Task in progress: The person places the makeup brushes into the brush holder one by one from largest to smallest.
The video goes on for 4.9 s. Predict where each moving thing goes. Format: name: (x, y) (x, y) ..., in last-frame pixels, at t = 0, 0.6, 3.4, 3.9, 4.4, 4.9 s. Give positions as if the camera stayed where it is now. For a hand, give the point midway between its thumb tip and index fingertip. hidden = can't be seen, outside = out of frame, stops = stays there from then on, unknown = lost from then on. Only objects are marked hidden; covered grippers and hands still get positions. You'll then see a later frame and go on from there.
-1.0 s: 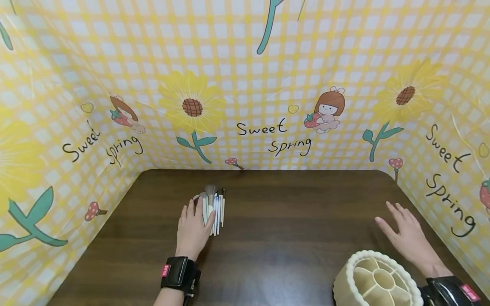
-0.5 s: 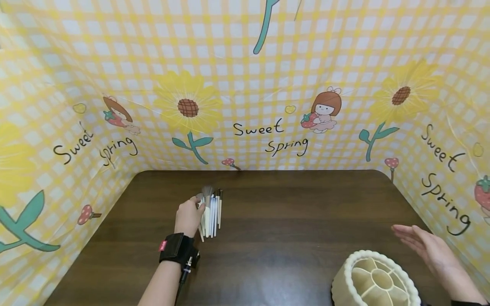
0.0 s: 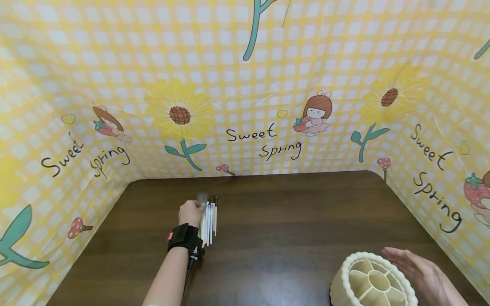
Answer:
cream ribbed rotating brush holder: (372, 284) (373, 283) (333, 266) (316, 257) (305, 252) (305, 252)
large fluffy powder brush: (203, 214) (204, 202) (227, 187) (249, 184) (272, 184) (289, 195)
thin pale pink brush: (215, 215) (215, 215) (246, 219) (254, 223) (262, 225) (271, 228)
left hand: (196, 205) (196, 204) (221, 175) (243, 176) (266, 178) (284, 189)
right hand: (386, 253) (382, 258) (347, 239) (328, 229) (314, 223) (314, 223)

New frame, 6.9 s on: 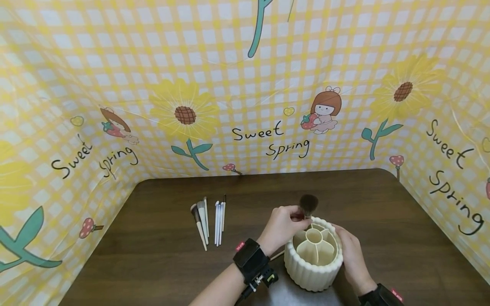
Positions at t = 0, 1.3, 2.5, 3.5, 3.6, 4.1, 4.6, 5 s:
left hand: (303, 219) (268, 183) (187, 195) (190, 211) (190, 212) (186, 215) (184, 216) (182, 214)

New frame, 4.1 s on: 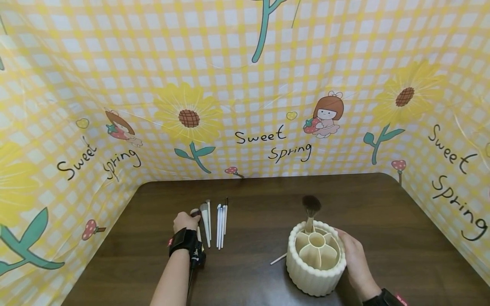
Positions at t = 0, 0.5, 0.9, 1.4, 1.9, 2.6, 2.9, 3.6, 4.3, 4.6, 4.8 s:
tan-bristled brush with dark ferrule: (198, 229) (197, 229) (197, 230) (197, 209) (216, 198) (260, 199) (278, 201) (300, 216) (305, 225) (305, 226) (308, 228)
left hand: (188, 218) (187, 218) (184, 216) (192, 202) (210, 188) (251, 182) (269, 187) (293, 208) (302, 223) (302, 225) (302, 228)

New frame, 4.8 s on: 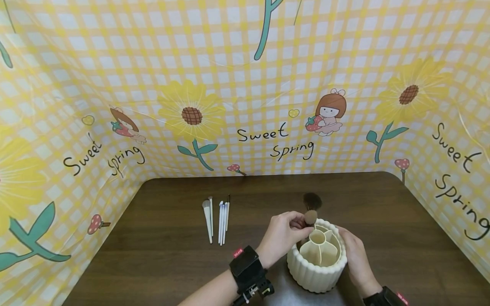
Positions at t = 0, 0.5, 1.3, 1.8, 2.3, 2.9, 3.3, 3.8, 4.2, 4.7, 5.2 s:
left hand: (303, 226) (302, 231) (298, 225) (295, 241) stops
right hand: (326, 226) (327, 226) (325, 223) (319, 228) (317, 234) (319, 237) (319, 242) stops

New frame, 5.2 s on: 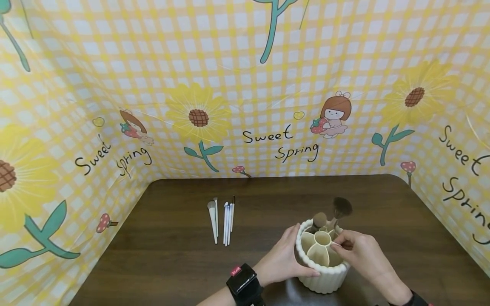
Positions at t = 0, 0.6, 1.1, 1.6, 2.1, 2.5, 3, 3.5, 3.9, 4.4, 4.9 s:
gray-bristled brush with white handle: (214, 221) (214, 221) (214, 221) (214, 221) (214, 221) (214, 221) (214, 220) (215, 219) (215, 219) (212, 221) (220, 206)
left hand: (302, 244) (302, 244) (302, 243) (283, 212) (232, 189) (204, 197) (203, 211) (207, 213) (206, 215) (204, 214) (209, 196)
right hand: (324, 245) (321, 248) (327, 241) (347, 233) (341, 231) (339, 234) stops

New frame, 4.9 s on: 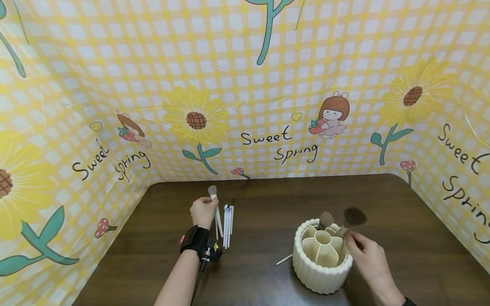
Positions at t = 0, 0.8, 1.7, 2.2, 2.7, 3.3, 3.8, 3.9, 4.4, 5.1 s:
gray-bristled brush with white handle: (217, 210) (265, 195) (305, 220) (309, 228) (311, 230) stops
left hand: (208, 199) (255, 185) (298, 218) (300, 231) (303, 232) (303, 232) (301, 230) (300, 229) (294, 221) (300, 239)

